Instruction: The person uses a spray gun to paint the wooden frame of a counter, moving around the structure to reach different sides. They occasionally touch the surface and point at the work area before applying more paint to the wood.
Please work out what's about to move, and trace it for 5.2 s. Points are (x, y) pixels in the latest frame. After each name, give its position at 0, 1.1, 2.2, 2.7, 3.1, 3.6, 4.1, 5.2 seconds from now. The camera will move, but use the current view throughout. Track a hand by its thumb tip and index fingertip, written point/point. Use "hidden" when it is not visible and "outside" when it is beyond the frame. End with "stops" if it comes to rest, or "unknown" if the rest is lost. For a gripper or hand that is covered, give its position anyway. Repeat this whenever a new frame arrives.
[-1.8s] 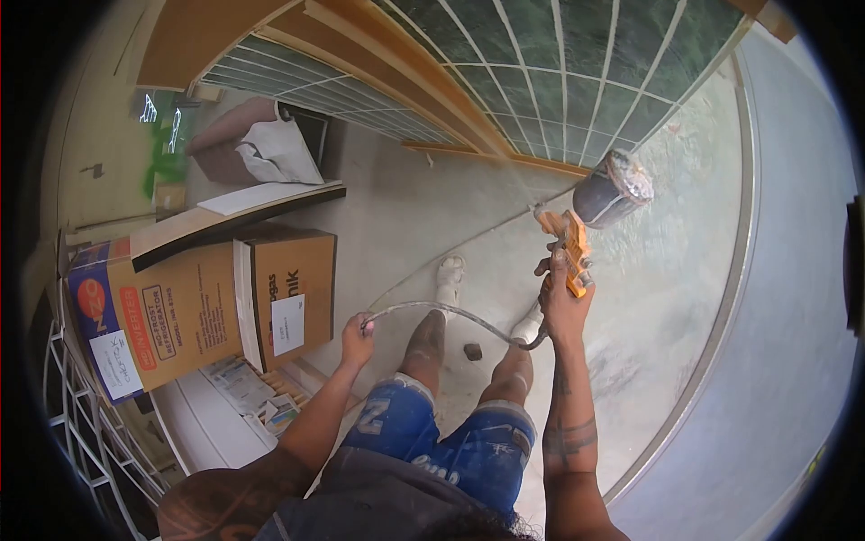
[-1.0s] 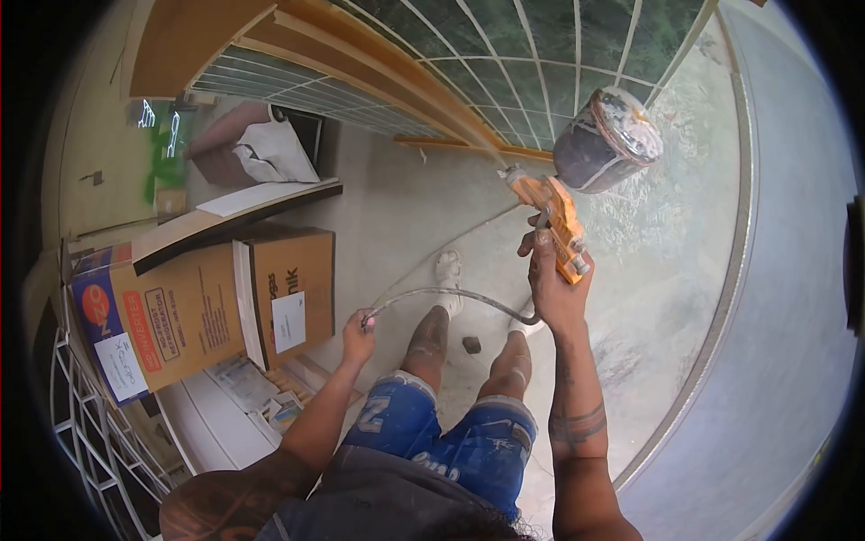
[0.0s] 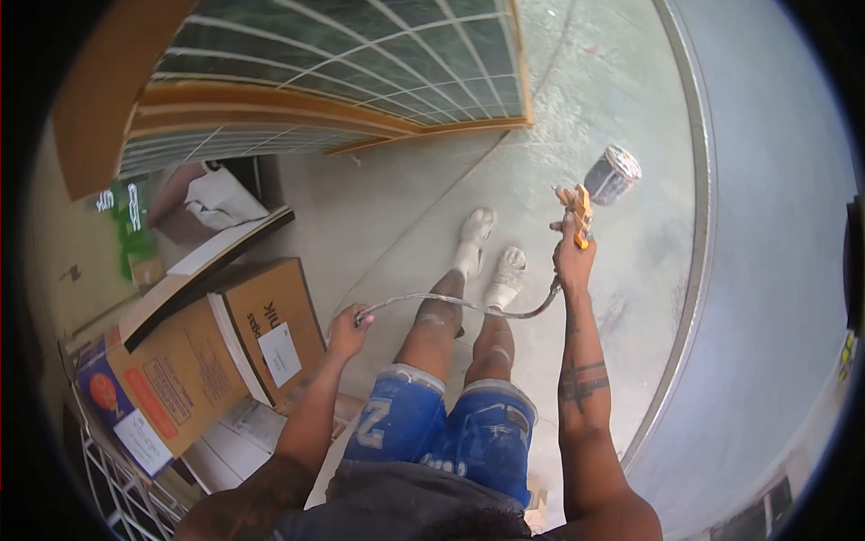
orange spray gun with paint cup: (582, 210) (599, 83) (616, 120) (594, 75) (623, 69) (719, 42) hidden (613, 84)
paint-stained gray air hose: (462, 303) (552, 220) (578, 239) (603, 209) (609, 208) (620, 193) (621, 176) (620, 223)
left hand: (372, 317)/(366, 310) (492, 298)/(487, 313) (531, 315)/(527, 328) (595, 300)/(593, 300) (605, 315)/(603, 313) (613, 329)/(610, 325) (612, 332)/(614, 326) (612, 316)/(612, 316)
right hand: (568, 218)/(557, 225) (597, 91)/(597, 91) (618, 135)/(614, 129) (594, 86)/(593, 81) (623, 87)/(620, 73) (712, 72)/(713, 44) (781, 64)/(775, 44) (615, 95)/(613, 89)

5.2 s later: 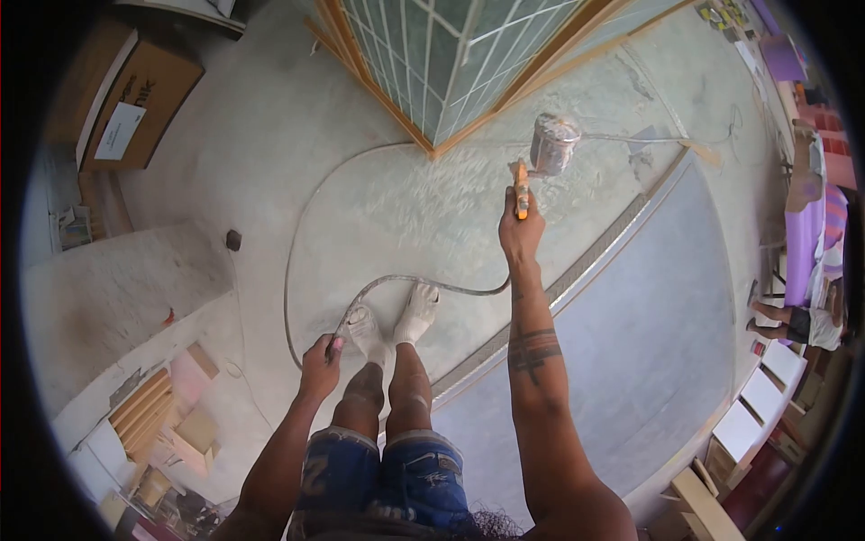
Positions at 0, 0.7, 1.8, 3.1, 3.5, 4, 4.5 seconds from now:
orange spray gun with paint cup: (522, 184) (630, 151) (651, 76) (692, 47) (739, 40) (781, 46) (755, 41)
paint-stained gray air hose: (412, 279) (481, 269) (585, 151) (643, 111) (667, 97) (682, 82) (680, 95)
left hand: (339, 339)/(341, 339) (370, 352)/(369, 359) (569, 204)/(568, 221) (644, 153)/(642, 167) (657, 148)/(652, 162) (671, 147)/(665, 158) (667, 149)/(663, 159)
right hand: (513, 191)/(518, 188) (623, 153)/(606, 165) (648, 75)/(643, 80) (689, 48)/(689, 48) (734, 42)/(737, 40) (772, 42)/(777, 41) (751, 42)/(752, 41)

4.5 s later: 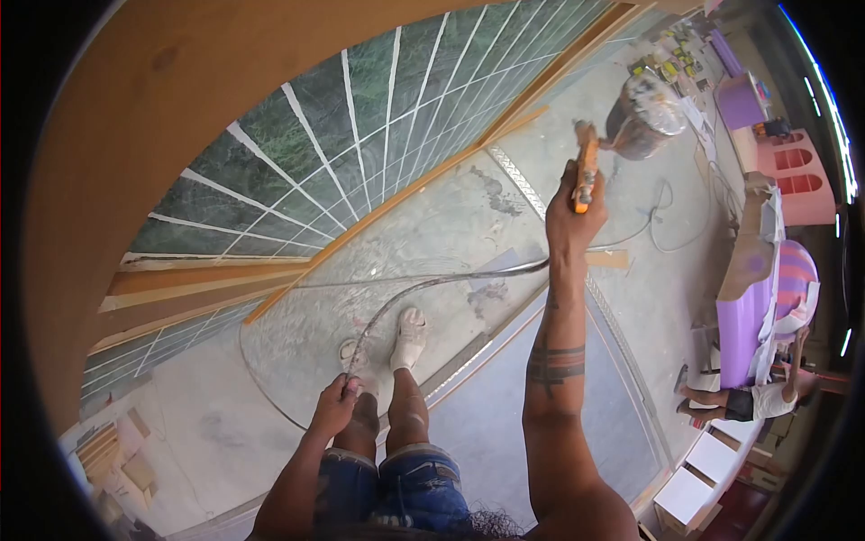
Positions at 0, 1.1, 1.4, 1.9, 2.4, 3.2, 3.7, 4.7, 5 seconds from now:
orange spray gun with paint cup: (588, 160) (391, 270) (381, 265) (393, 274) (409, 284) (407, 290) (466, 283) (550, 146) (560, 133)
paint-stained gray air hose: (437, 281) (374, 395) (370, 399) (362, 401) (351, 401) (340, 390) (401, 396) (470, 272) (504, 249)
left hand: (355, 381)/(361, 385) (370, 475)/(381, 478) (378, 480)/(390, 481) (376, 485)/(388, 486) (373, 489)/(385, 489) (373, 483)/(386, 483) (383, 474)/(388, 477) (428, 354)/(432, 363) (482, 325)/(485, 336)
right hand: (571, 168)/(582, 161) (388, 278)/(382, 279) (377, 274)/(375, 285) (390, 289)/(384, 294) (416, 315)/(396, 314) (424, 334)/(382, 326) (466, 309)/(458, 312) (547, 150)/(539, 163) (558, 136)/(551, 138)

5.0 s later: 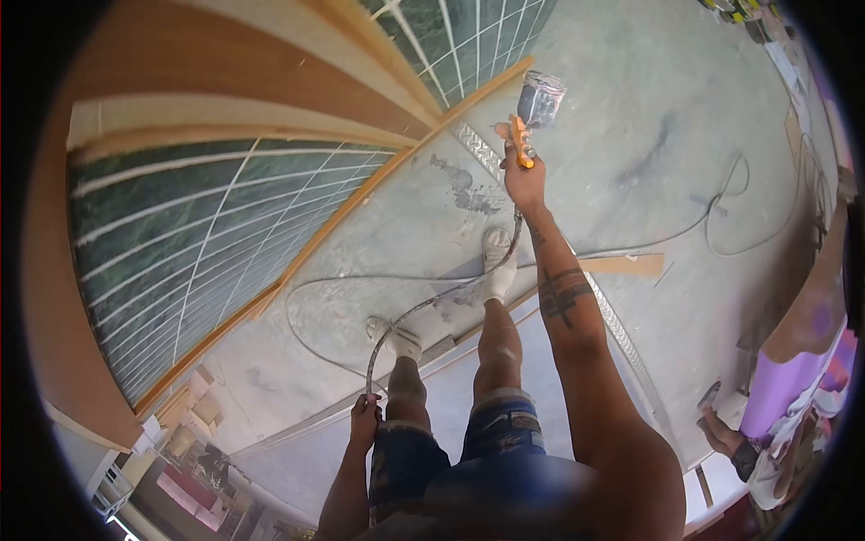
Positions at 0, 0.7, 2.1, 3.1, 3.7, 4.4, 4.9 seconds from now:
orange spray gun with paint cup: (520, 135) (587, 86) (564, 104) (721, 49) (767, 30) (668, 103) (675, 49)
paint-stained gray air hose: (439, 295) (463, 253) (506, 277) (496, 286) (481, 282) (568, 276) (620, 199)
left hand: (373, 394)/(380, 400) (392, 367)/(399, 374) (492, 390)/(499, 393) (523, 408)/(529, 408) (526, 405)/(534, 403) (550, 382)/(554, 383) (596, 320)/(593, 337)
right hand: (509, 145)/(507, 144) (576, 89)/(570, 93) (561, 113)/(559, 134) (747, 89)/(711, 85) unknown

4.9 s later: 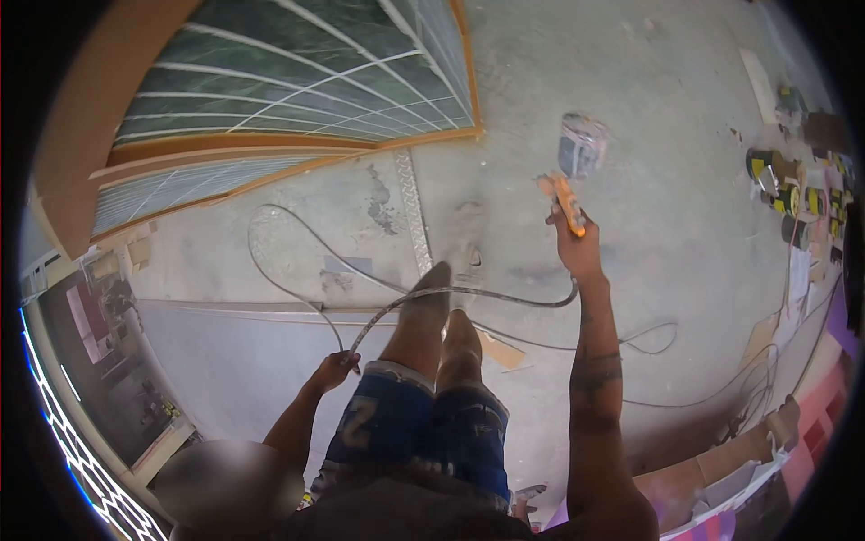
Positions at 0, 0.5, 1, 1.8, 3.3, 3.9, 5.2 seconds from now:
orange spray gun with paint cup: (566, 197) (536, 114) (526, 34) (536, 96) outside outside outside
paint-stained gray air hose: (453, 289) (500, 237) (501, 188) (518, 233) (542, 148) (539, 141) (620, 215)
left hand: (358, 357)/(356, 366) (447, 318)/(452, 336) (462, 297)/(474, 314) (482, 330)/(494, 345) (565, 305)/(576, 306) (564, 311)/(576, 310) (646, 354)/(651, 352)
right hand: (556, 210)/(555, 207) (536, 124)/(537, 123) (523, 42)/(526, 48) (534, 103)/(538, 112) outside outside (638, 2)/(627, 16)

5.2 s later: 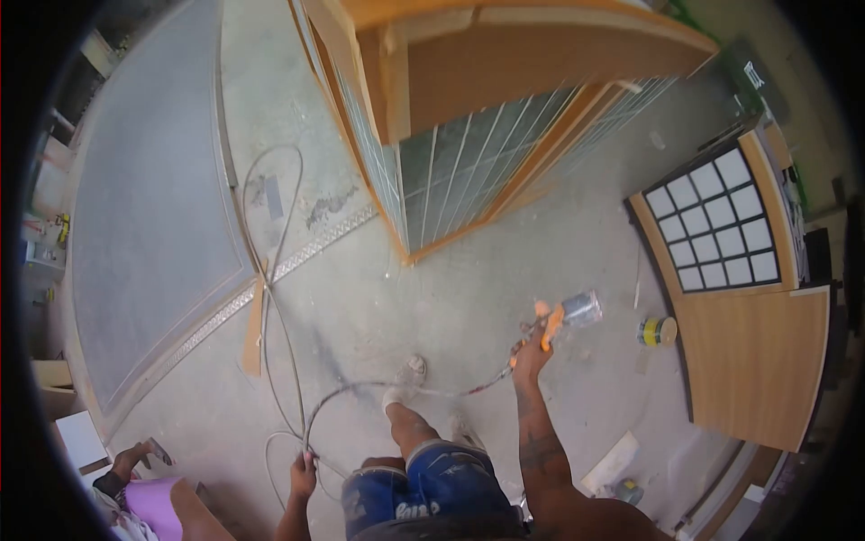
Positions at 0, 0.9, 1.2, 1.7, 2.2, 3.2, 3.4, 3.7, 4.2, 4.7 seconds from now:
orange spray gun with paint cup: (551, 322) (644, 355) (695, 307) (719, 263) (718, 207) (657, 191) (648, 191) (668, 175) (715, 148) (698, 156)
paint-stained gray air hose: (392, 385) (488, 454) (529, 416) (561, 349) (564, 298) (602, 312) (599, 326) (594, 316) (587, 309) (588, 311)
left hand: (308, 452)/(314, 460) (452, 536)/(464, 536) (489, 494)/(496, 497) (510, 421)/(517, 430) (505, 354)/(508, 367) (620, 378)/(618, 385) (630, 395)/(629, 399) (636, 391)/(635, 393) (637, 385)/(637, 385) (639, 385)/(638, 385)
right hand: (545, 321)/(534, 320) (635, 370)/(619, 377) (692, 314)/(677, 313) (716, 261)/(705, 263) (713, 207)/(703, 214) (660, 196)/(658, 211) (652, 196)/(648, 211) (674, 183)/(662, 188) (725, 160)/(706, 160) (704, 167)/(693, 167)

